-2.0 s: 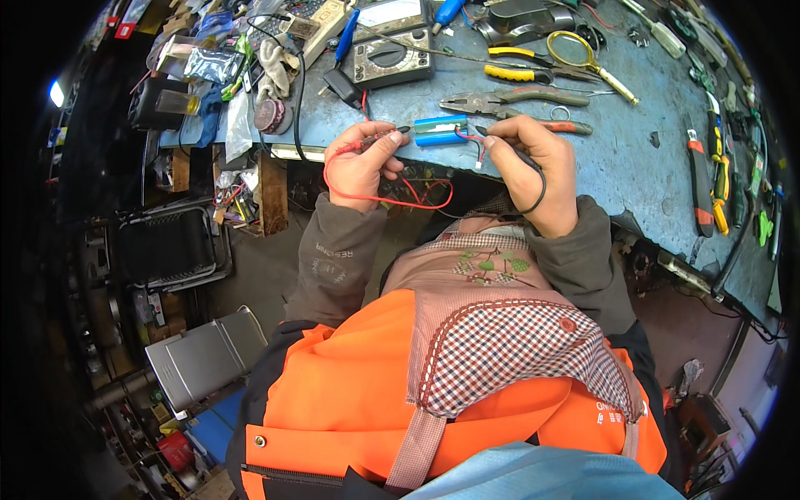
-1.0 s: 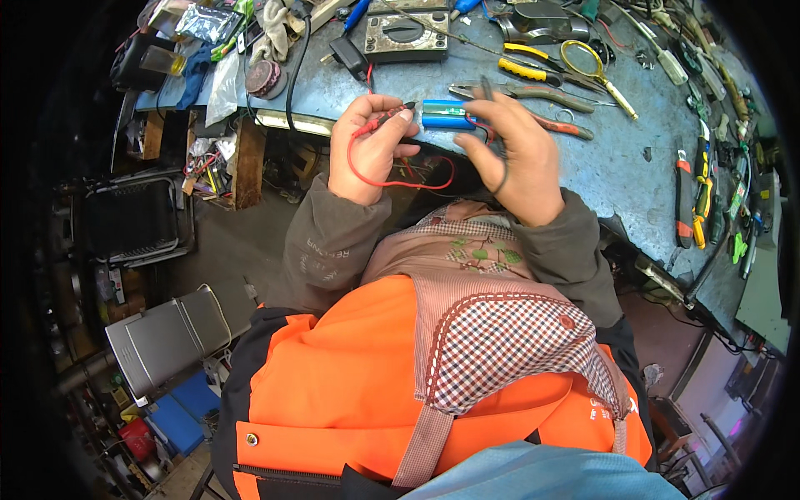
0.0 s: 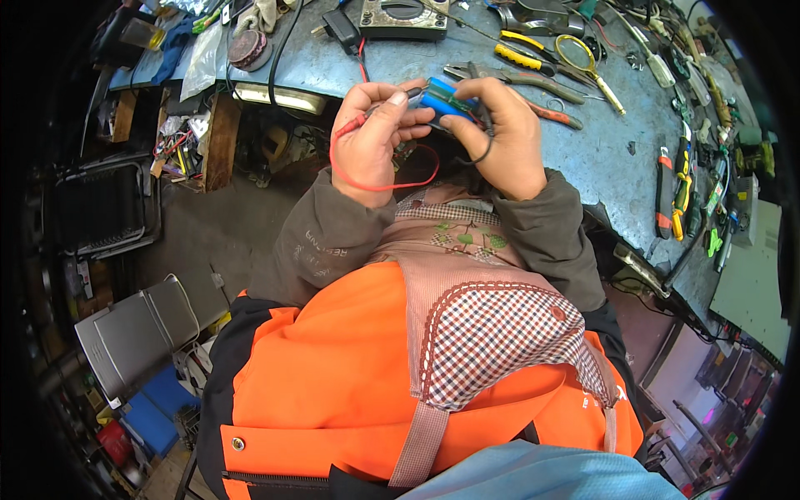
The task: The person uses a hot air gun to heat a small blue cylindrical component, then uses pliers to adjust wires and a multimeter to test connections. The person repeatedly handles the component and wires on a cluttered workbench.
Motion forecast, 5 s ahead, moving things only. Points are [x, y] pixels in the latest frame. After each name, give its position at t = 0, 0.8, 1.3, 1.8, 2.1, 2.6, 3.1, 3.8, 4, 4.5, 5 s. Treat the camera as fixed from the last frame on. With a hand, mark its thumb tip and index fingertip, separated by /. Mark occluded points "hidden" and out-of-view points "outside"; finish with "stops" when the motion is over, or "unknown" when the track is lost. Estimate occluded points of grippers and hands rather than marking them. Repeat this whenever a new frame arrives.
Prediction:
blue battery pack with wires: [450, 100] [443, 103] [428, 105] [426, 108] [427, 108] [428, 108] [429, 107] [444, 108] [445, 110] [439, 101] [439, 101]
red multimeter probe: [372, 112] [369, 109] [359, 108] [358, 111] [357, 112] [358, 112] [359, 111] [366, 123] [368, 127] [362, 114] [425, 206]
black multimeter probe: [482, 106] [475, 104] [517, 130] [506, 133] [506, 131] [508, 131] [508, 130] [521, 127] [518, 127] [520, 122] [467, 197]
left hand: [394, 95]/[400, 90] [378, 93]/[388, 91] [359, 96]/[366, 96] [358, 97]/[366, 98] [360, 99]/[366, 100] [362, 100]/[365, 102] [362, 100]/[366, 101] [380, 108]/[388, 102] [381, 111]/[389, 107] [371, 100]/[374, 96] [435, 187]/[435, 173]
right hand: [450, 121]/[462, 95] [451, 122]/[457, 101] [500, 121]/[499, 98] [495, 126]/[491, 123] [495, 126]/[491, 123] [496, 126]/[492, 125] [496, 127]/[493, 124] [510, 122]/[510, 116] [508, 121]/[506, 117] [504, 118]/[511, 104] [449, 197]/[442, 170]

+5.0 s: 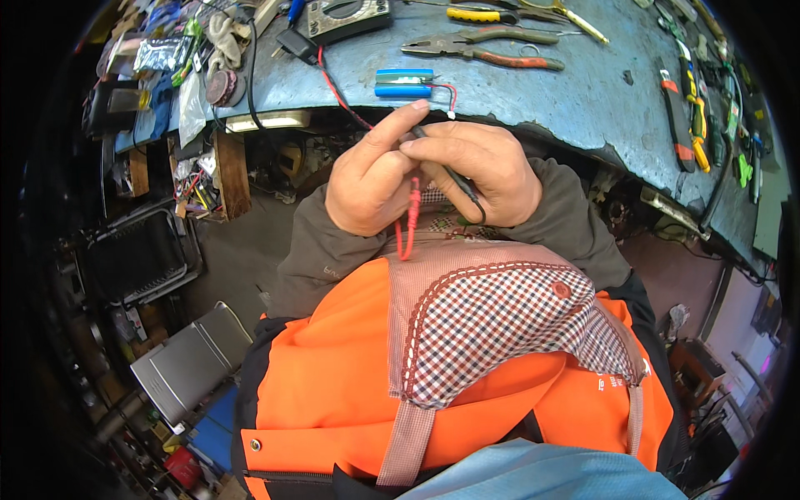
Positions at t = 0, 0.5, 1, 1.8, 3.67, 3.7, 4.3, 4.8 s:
blue battery pack with wires: [404, 82] [404, 82] [404, 82] [404, 82] [404, 82] [404, 82] [404, 82] [416, 62]
red multimeter probe: [415, 187] [433, 156] [504, 127] [476, 115] [370, 131] [350, 114] hidden hidden
black multimeter probe: [448, 169] [335, 167] [299, 121] [316, 114] [345, 156] [324, 133] hidden hidden
left hand: [422, 166]/[415, 153] [360, 144]/[352, 124] [305, 106]/[326, 93] [325, 102]/[332, 99] [348, 116]/[371, 89] [322, 94]/[343, 72] [346, 57]/[373, 25] [411, 66]/[426, 31]
right hand: [433, 173]/[410, 149] [453, 148]/[437, 122] [482, 118]/[485, 103] [458, 114]/[456, 106] [458, 158]/[450, 143] [464, 155]/[458, 142] [550, 89]/[547, 77] [544, 87]/[545, 75]

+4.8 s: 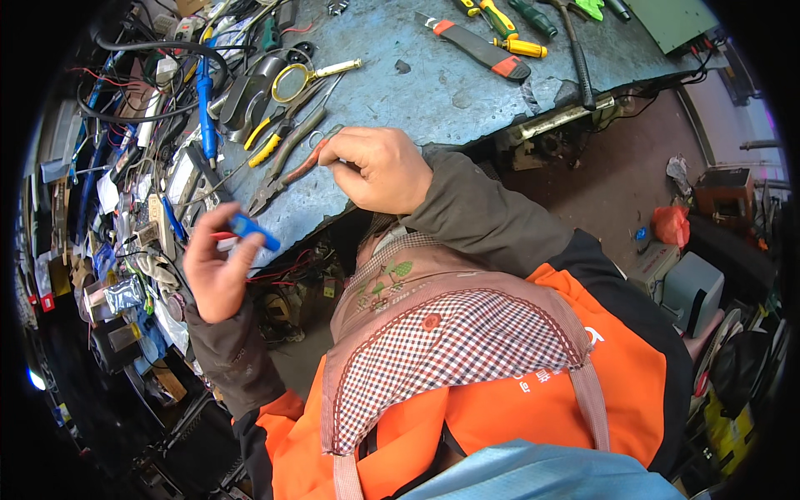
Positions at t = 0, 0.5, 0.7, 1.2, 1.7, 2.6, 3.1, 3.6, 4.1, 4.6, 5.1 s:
blue battery pack with wires: [254, 231] [348, 142] [337, 158] [320, 46] [316, 40] [369, 48] [357, 52] [362, 63] [387, 79] [395, 86] [398, 96]
orange and black utility knife: [475, 46] [475, 46] [475, 46] [461, 40] [468, 35] [419, 61] [455, 63] [444, 123] [447, 136] [446, 132] [451, 138]
left hand: [252, 238]/[241, 208] [305, 191]/[251, 147] [334, 180]/[327, 118] [370, 43]/[351, 30] [341, 37]/[333, 25] [353, 35]/[371, 19] [400, 63]/[374, 53] [392, 76]/[390, 61] [397, 100]/[409, 86] [397, 107]/[413, 89] [397, 119]/[414, 99]
right hand: [336, 165]/[326, 157] [349, 164]/[343, 124] [347, 173]/[329, 139] [469, 46]/[469, 24] [462, 46]/[469, 23] [378, 52]/[385, 41] [422, 36]/[419, 12] [415, 75]/[401, 91] [404, 93]/[406, 120] [407, 97]/[419, 124] [408, 106]/[422, 136]

